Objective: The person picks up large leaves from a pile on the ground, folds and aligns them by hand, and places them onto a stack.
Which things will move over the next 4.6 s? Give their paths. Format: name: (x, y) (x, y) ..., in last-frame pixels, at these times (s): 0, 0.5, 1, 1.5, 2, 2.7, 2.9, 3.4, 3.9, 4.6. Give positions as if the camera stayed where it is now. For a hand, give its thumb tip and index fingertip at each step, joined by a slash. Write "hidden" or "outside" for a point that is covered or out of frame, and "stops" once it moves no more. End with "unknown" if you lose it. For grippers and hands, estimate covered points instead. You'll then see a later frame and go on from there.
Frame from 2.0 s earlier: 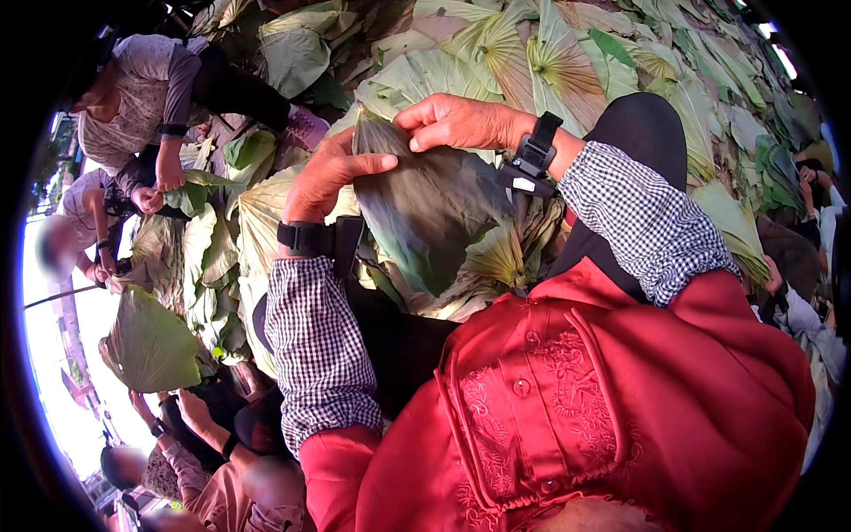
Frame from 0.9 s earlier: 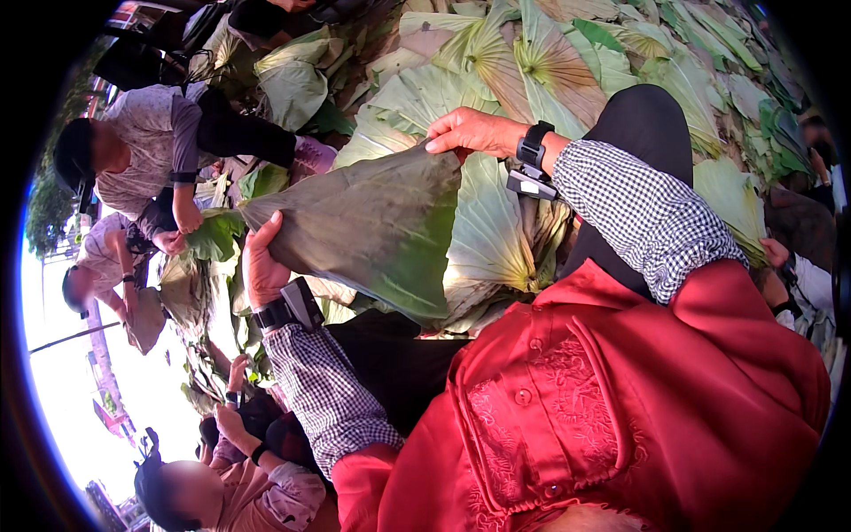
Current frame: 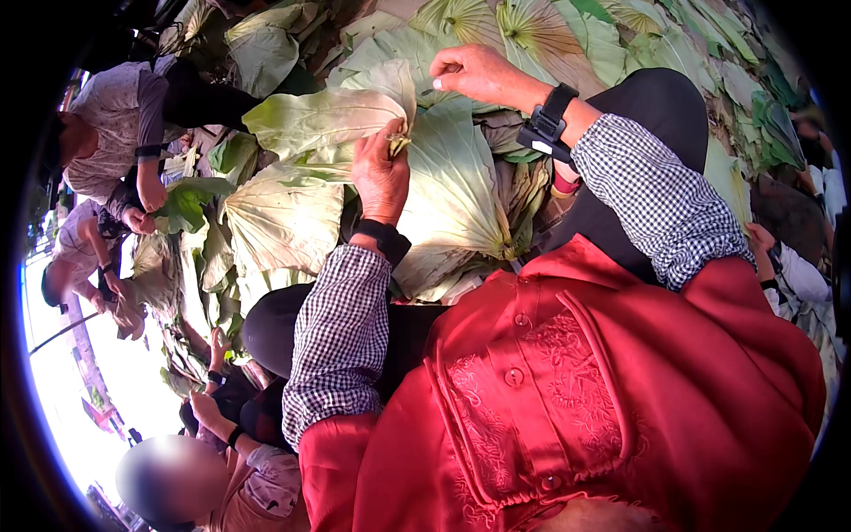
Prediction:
folded green lotus leaf with pale underside: (339, 122) (411, 181) (427, 178) (417, 168) (418, 173) (442, 188) stops
large green and brown lotus leaf: (543, 40) (543, 40) (543, 40) (543, 40) (543, 40) (543, 40) (543, 40) outside outside (346, 19)
left hand: (402, 144)/(400, 121) (455, 202)/(452, 182) (478, 242)/(491, 200) (456, 207)/(452, 176) (465, 216)/(463, 190) (444, 184)/(438, 148) (366, 148)/(359, 121) (355, 137)/(350, 113) (362, 113)/(357, 95) (330, 86)/(264, 72)
right hand: (438, 84)/(437, 77) (437, 114)/(441, 112) (445, 91)/(449, 84) (441, 60)/(454, 59) (443, 84)/(457, 79) (492, 101)/(490, 97) (507, 102)/(505, 89) (523, 81)/(533, 76) outside outside

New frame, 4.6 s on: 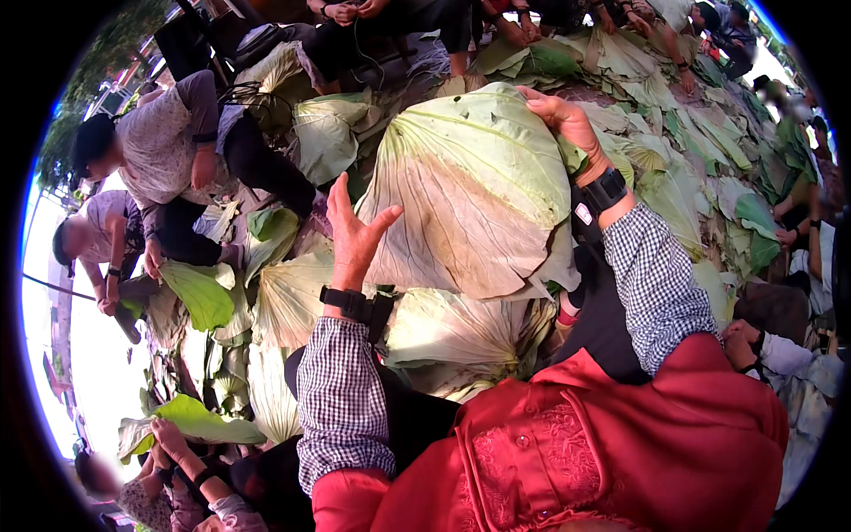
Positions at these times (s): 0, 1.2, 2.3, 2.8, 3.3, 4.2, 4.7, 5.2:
large green and brown lotus leaf: (468, 193) (370, 218) (353, 219) (401, 226) (408, 215) (445, 255) (445, 286) (450, 290)
left hand: (398, 210)/(341, 175) (308, 227)/(310, 218) (277, 233)/(302, 223) (302, 228)/(321, 224) (336, 248)/(354, 244) (406, 224)/(401, 178) (409, 237)/(401, 229) (405, 237)/(404, 231)
right hand: (535, 97)/(508, 88) (472, 122)/(465, 118) (417, 155)/(399, 120) (441, 156)/(428, 143) (454, 147)/(438, 137) (440, 199)/(418, 196) (427, 199)/(396, 174) (419, 236)/(420, 234)

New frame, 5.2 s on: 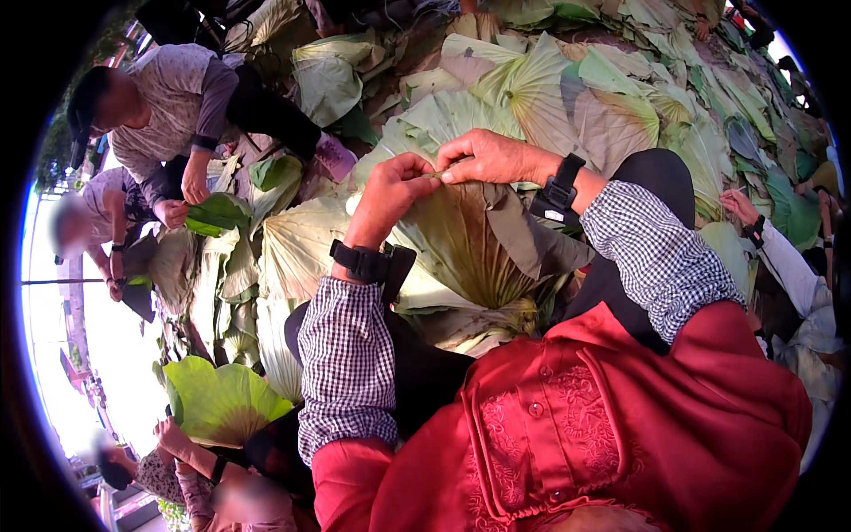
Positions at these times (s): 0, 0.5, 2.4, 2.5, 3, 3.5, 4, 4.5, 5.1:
left hand: (434, 182)/(433, 175) (437, 183)/(438, 186) (434, 195)/(435, 187) (437, 211)/(437, 199) (435, 216)/(438, 205) (426, 228)/(428, 214) (419, 226)/(422, 212) (419, 224)/(423, 210) (424, 249)/(415, 214)
right hand: (450, 180)/(450, 178) (446, 183)/(450, 182) (453, 194)/(440, 187) (458, 197)/(447, 192) (458, 189)/(454, 188) (468, 201)/(459, 194) (470, 189)/(467, 185) (487, 214)/(487, 201) (484, 200)/(483, 195)

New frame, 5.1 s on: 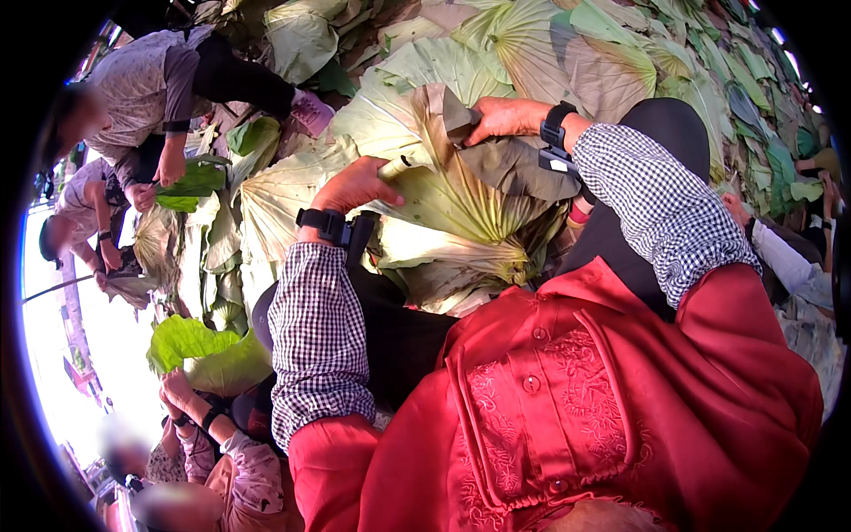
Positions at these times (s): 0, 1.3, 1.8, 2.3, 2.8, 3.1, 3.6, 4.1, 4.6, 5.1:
large green and brown lotus leaf: (465, 176) (464, 156) (466, 156) (463, 154) (462, 185) (470, 195) (469, 193) (475, 182) (461, 153) (415, 165)
left hand: (402, 201)/(393, 165) (378, 198)/(380, 179) (418, 193)/(423, 158) (435, 203)/(437, 192) (411, 201)/(415, 192) (410, 196)/(412, 190) (409, 198)/(413, 192) (395, 188)/(396, 181) (454, 198)/(442, 185) (378, 147)/(389, 149)
right hand: (467, 147)/(466, 142) (463, 121)/(469, 114) (452, 122)/(454, 118) (448, 116)/(443, 112) (436, 155)/(421, 123) (424, 171)/(441, 170) (426, 169)/(433, 168) (429, 142)/(433, 140) (426, 122)/(431, 114) (425, 36)/(422, 23)

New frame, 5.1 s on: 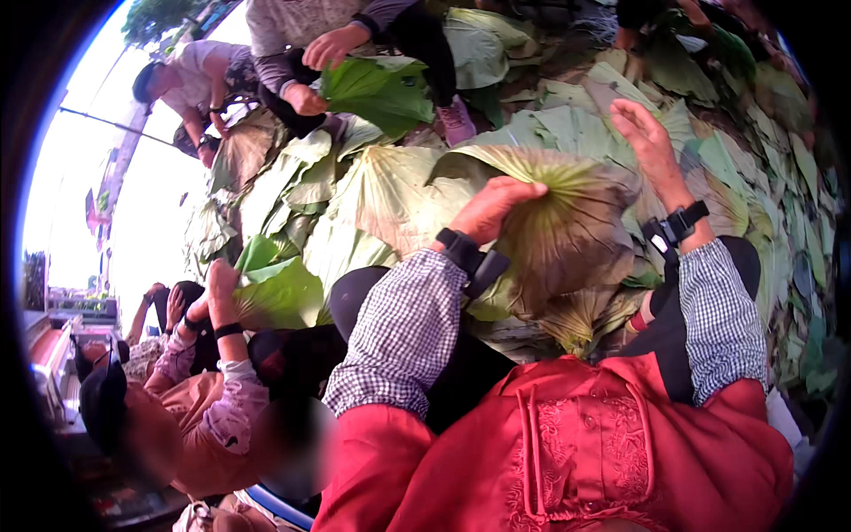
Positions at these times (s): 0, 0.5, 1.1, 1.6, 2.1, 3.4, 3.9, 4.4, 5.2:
large green and brown lotus leaf: (558, 219) (534, 182) (563, 219) (584, 226) (601, 259) (572, 256) stops
left hand: (539, 189)/(543, 194) (460, 162)/(485, 151) (511, 227)/(527, 225) (543, 260)/(555, 262) (568, 192)/(577, 141) (559, 170)/(558, 167) (559, 163)/(560, 160) (550, 171)/(547, 165) (548, 188)/(550, 190)
right hand: (614, 122)/(612, 108) (626, 143)/(605, 163) (625, 156)/(615, 147) (628, 148)/(620, 130) (614, 171)/(602, 155) (566, 165)/(564, 169) (567, 160)/(563, 163) (565, 181)/(559, 175) (565, 186)/(555, 180)

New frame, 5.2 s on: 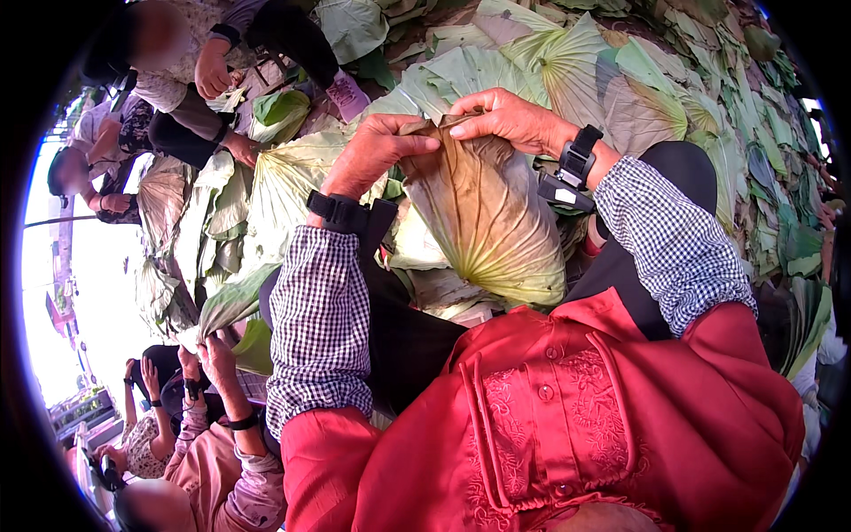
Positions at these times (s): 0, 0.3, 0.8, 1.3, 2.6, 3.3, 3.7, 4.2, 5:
large green and brown lotus leaf: (485, 213) (484, 214) (486, 217) (485, 220) (492, 235) (486, 232) stops
left hand: (436, 141)/(439, 143) (432, 139)/(436, 143) (429, 149)/(431, 143) (429, 169)/(433, 158) (436, 187)/(434, 171) (436, 182)/(435, 179) (435, 178)/(435, 174) stops
right hand: (454, 133)/(445, 130) (454, 128)/(444, 125) (461, 167)/(446, 150) (460, 159)/(452, 151) (475, 188)/(469, 177) (473, 177)/(469, 171) (472, 174)/(472, 169) (471, 172)/(463, 166) (468, 177)/(476, 170)

